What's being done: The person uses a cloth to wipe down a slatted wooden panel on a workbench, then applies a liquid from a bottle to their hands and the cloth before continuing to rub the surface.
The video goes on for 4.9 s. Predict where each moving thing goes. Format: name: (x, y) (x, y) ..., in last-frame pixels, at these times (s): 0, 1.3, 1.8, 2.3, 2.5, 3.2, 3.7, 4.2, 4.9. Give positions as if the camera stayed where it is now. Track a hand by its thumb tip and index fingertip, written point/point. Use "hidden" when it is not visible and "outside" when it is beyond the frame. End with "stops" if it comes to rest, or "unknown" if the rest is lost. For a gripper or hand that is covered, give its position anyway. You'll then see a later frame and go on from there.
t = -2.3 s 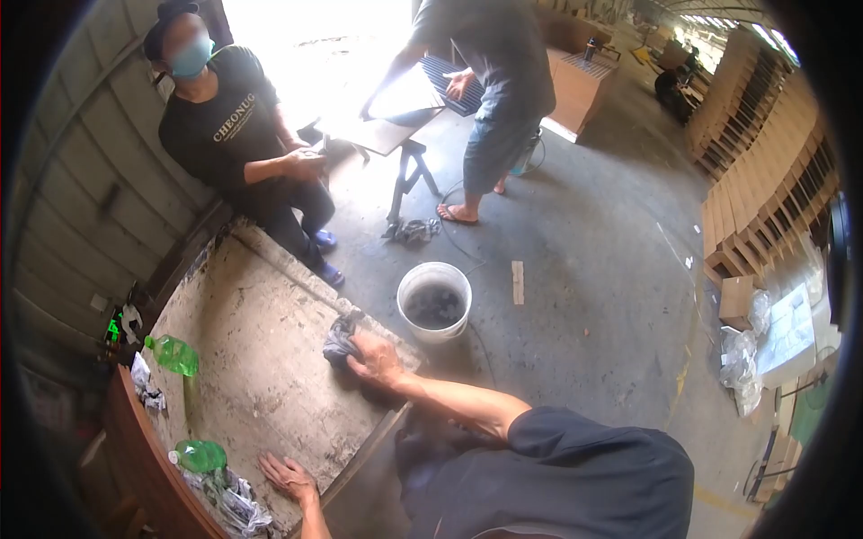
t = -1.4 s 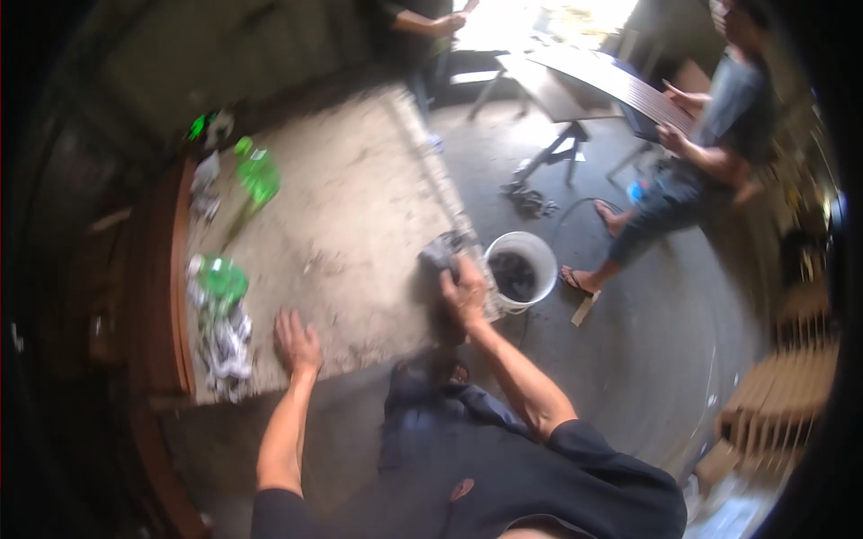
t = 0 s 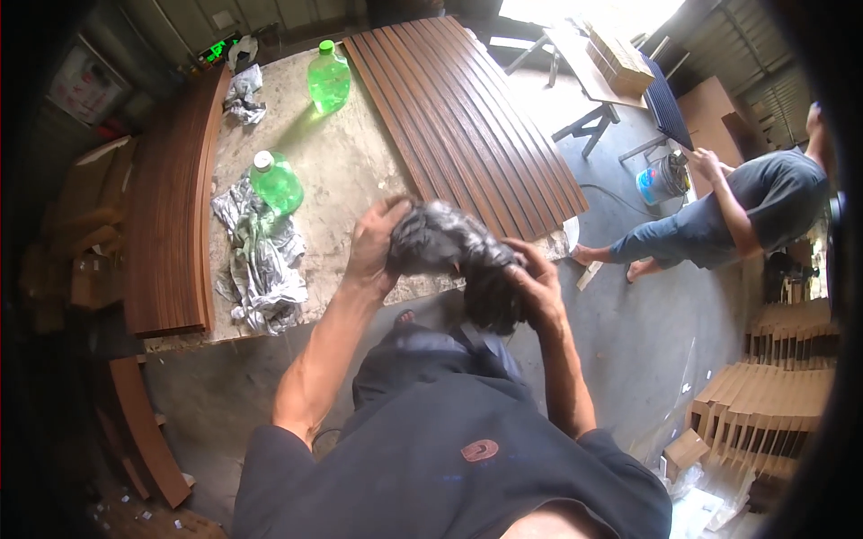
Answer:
dark grey cloth: (456, 253) (438, 194) (369, 57) (374, 40) (376, 71) (396, 84) (430, 39) (474, 167) (481, 197)
left hand: (404, 203)/(406, 195) (469, 254)/(444, 237) (485, 271)/(457, 253) (484, 271)/(457, 257) (472, 261)/(449, 247) (472, 264)/(447, 252) (473, 272)/(448, 260) (461, 251)/(438, 238) (459, 254)/(436, 240)
right hand: (506, 270)/(506, 239) (476, 236)/(453, 209) (370, 79)/(369, 59) (361, 62)/(361, 48) (388, 111)/(379, 91) (421, 98)/(412, 76) (396, 60)/(395, 48) (491, 233)/(480, 221) (531, 247)/(514, 225)

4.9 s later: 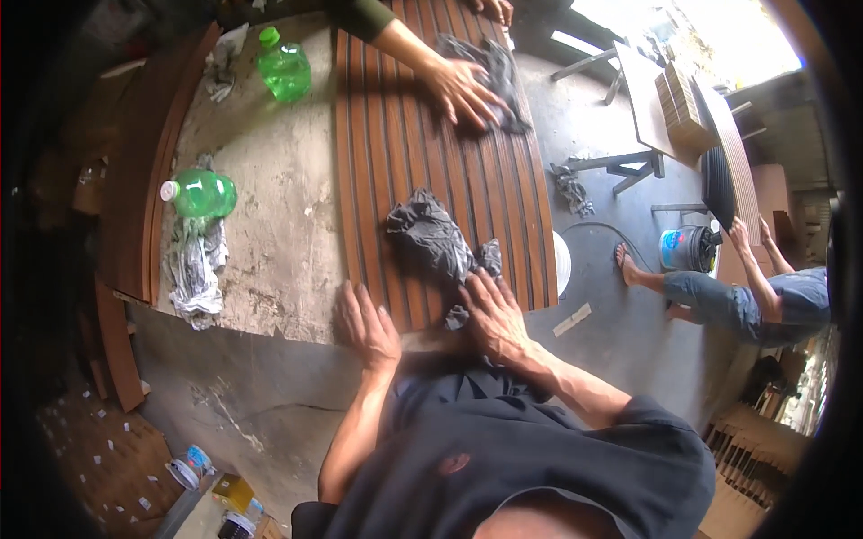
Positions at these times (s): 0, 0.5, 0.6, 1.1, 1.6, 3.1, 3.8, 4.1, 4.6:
dark grey cloth: (438, 243) (427, 161) (461, 217) (482, 221) (514, 235) (370, 249) (357, 160) (363, 243) (356, 205)
left hand: (380, 307)/(361, 285) (381, 310)/(364, 287) (378, 313)/(359, 291) (374, 314)/(355, 292) (375, 313)/(357, 291) (374, 323)/(357, 298) (385, 309)/(368, 288) (378, 317)/(361, 298) (375, 322)/(356, 303)
right hand: (473, 320)/(463, 288) (461, 230)/(454, 192) (489, 294)/(484, 259) (513, 295)/(508, 260) (526, 313)/(526, 281) (391, 311)/(377, 282) (366, 198)/(359, 169) (400, 272)/(386, 246) (384, 229)/(371, 200)

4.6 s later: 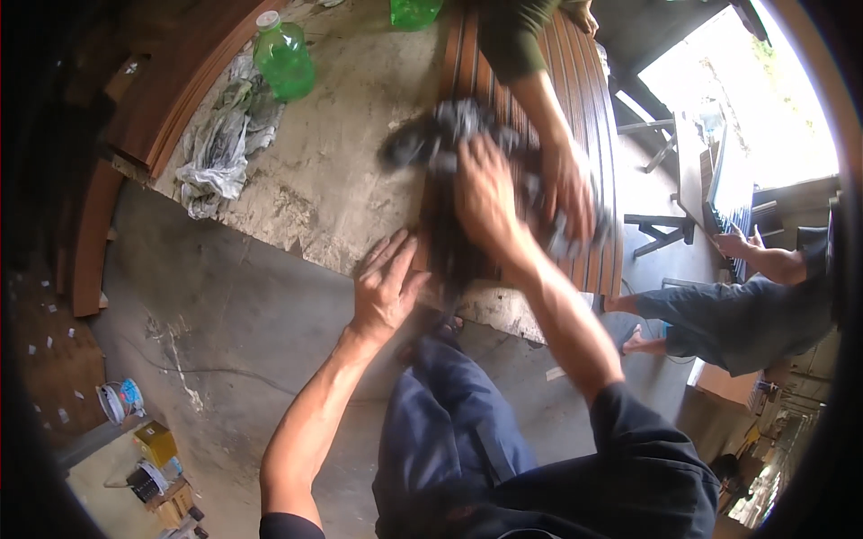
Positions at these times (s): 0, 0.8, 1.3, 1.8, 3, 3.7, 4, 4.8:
dark grey cloth: (445, 139) (480, 44) (500, 69) (475, 162) (595, 135) (580, 163) (562, 159) (534, 139)
left hand: (422, 270)/(413, 237) (435, 266)/(423, 232) (453, 262)/(443, 226) (435, 233)/(423, 200) (434, 220)/(433, 184) (422, 219)/(420, 184) (427, 225)/(423, 190) (446, 216)/(437, 185)
right hand: (463, 175)/(463, 139) (480, 63)/(479, 48) (518, 97)/(521, 74) (505, 182)/(497, 149) (608, 164)/(616, 141) (585, 210)/(595, 182) (589, 175)/(595, 149) (560, 158)/(560, 131)

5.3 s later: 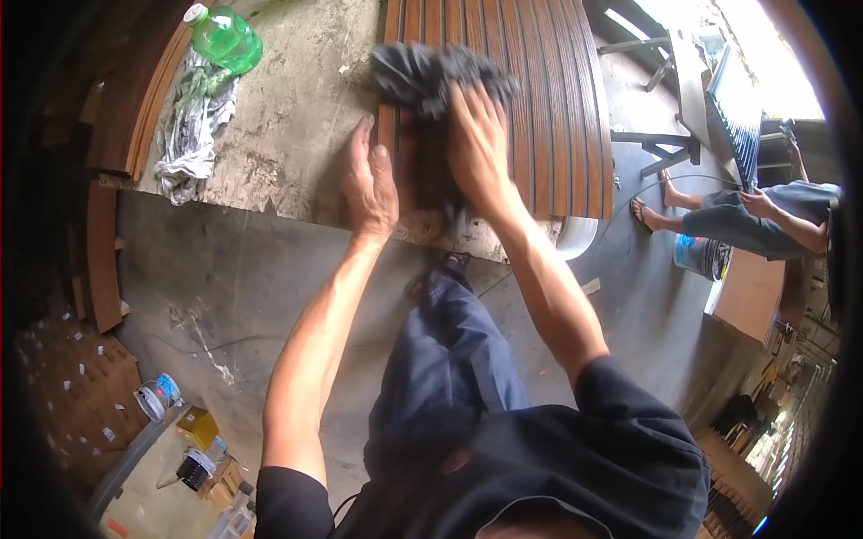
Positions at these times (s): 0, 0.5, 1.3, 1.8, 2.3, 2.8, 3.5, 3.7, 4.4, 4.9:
dark grey cloth: (434, 78) (433, 68) (407, 115) (465, 138) (454, 125) (482, 146) (483, 141) (487, 138) (517, 133) (549, 170)
right hand: (463, 129)/(459, 88) (446, 112)/(448, 70) (416, 163)/(418, 118) (495, 180)/(497, 136) (480, 183)/(487, 140) (500, 199)/(506, 160) (506, 190)/(516, 148) (505, 195)/(515, 153) (542, 185)/(548, 151) (579, 206)/(586, 174)

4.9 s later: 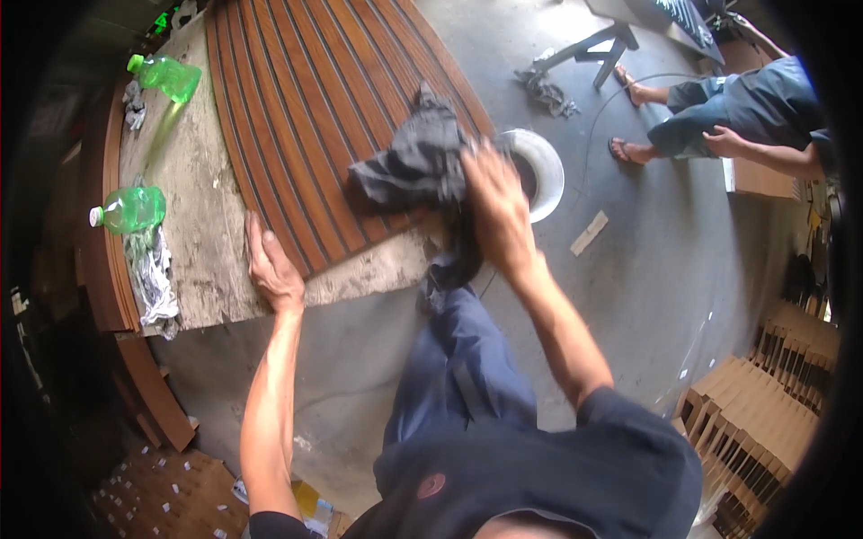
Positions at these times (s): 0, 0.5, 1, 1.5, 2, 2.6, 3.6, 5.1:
dark grey cloth: (421, 164) (407, 135) (378, 96) (384, 84) (383, 80) (354, 136) (266, 210) (279, 153)
left hand: (264, 234)/(253, 216) (265, 239)/(252, 221) (263, 237)/(252, 220) (265, 240)/(254, 222) (267, 238)/(257, 218) (254, 240)/(245, 220) (251, 258)/(239, 239) (322, 202)/(305, 171)
right hand: (479, 180)/(462, 144) (473, 154)/(449, 122) (441, 102)/(416, 79) (446, 105)/(422, 80) (439, 85)/(415, 61) (398, 168)/(372, 148) (314, 229)/(280, 217) (492, 142)/(481, 138)

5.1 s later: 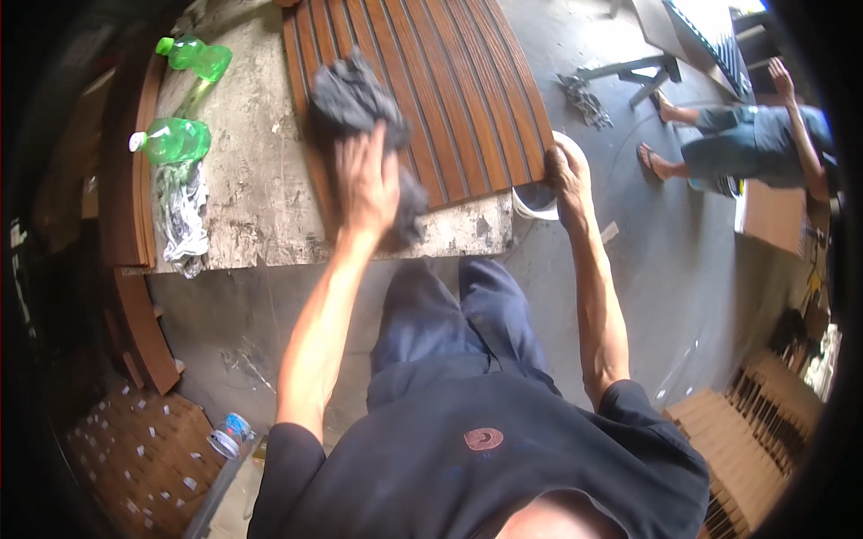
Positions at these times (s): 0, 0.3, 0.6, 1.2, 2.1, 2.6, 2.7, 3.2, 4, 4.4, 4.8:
dark grey cloth: (357, 110) (388, 95) (425, 153) (352, 93) (375, 89) (422, 19) (448, 80) (458, 23) (521, 106) (532, 119) (463, 117)
slatted brown wooden panel: (418, 88) (400, 76) (398, 70) (401, 56) (417, 53) (401, 60) (405, 59) (405, 56) (409, 55) (403, 66) (401, 50)
left hand: (390, 165)/(379, 133) (437, 131)/(421, 103) (479, 194)/(469, 162) (382, 118)/(360, 103) (392, 134)/(380, 107) (444, 61)/(431, 36) (465, 142)/(457, 108) (474, 68)/(465, 42) (505, 162)/(526, 131) (515, 134)/(535, 109) (439, 172)/(443, 145)
right hand: (551, 146)/(540, 139) (547, 146)/(536, 144) (551, 149)/(543, 141) (549, 148)/(545, 140) (559, 160)/(549, 153) (547, 158)/(537, 148) (546, 160)/(537, 147) (536, 163)/(529, 139) (530, 200)/(527, 154) (531, 191)/(527, 144) (517, 155)/(543, 110)

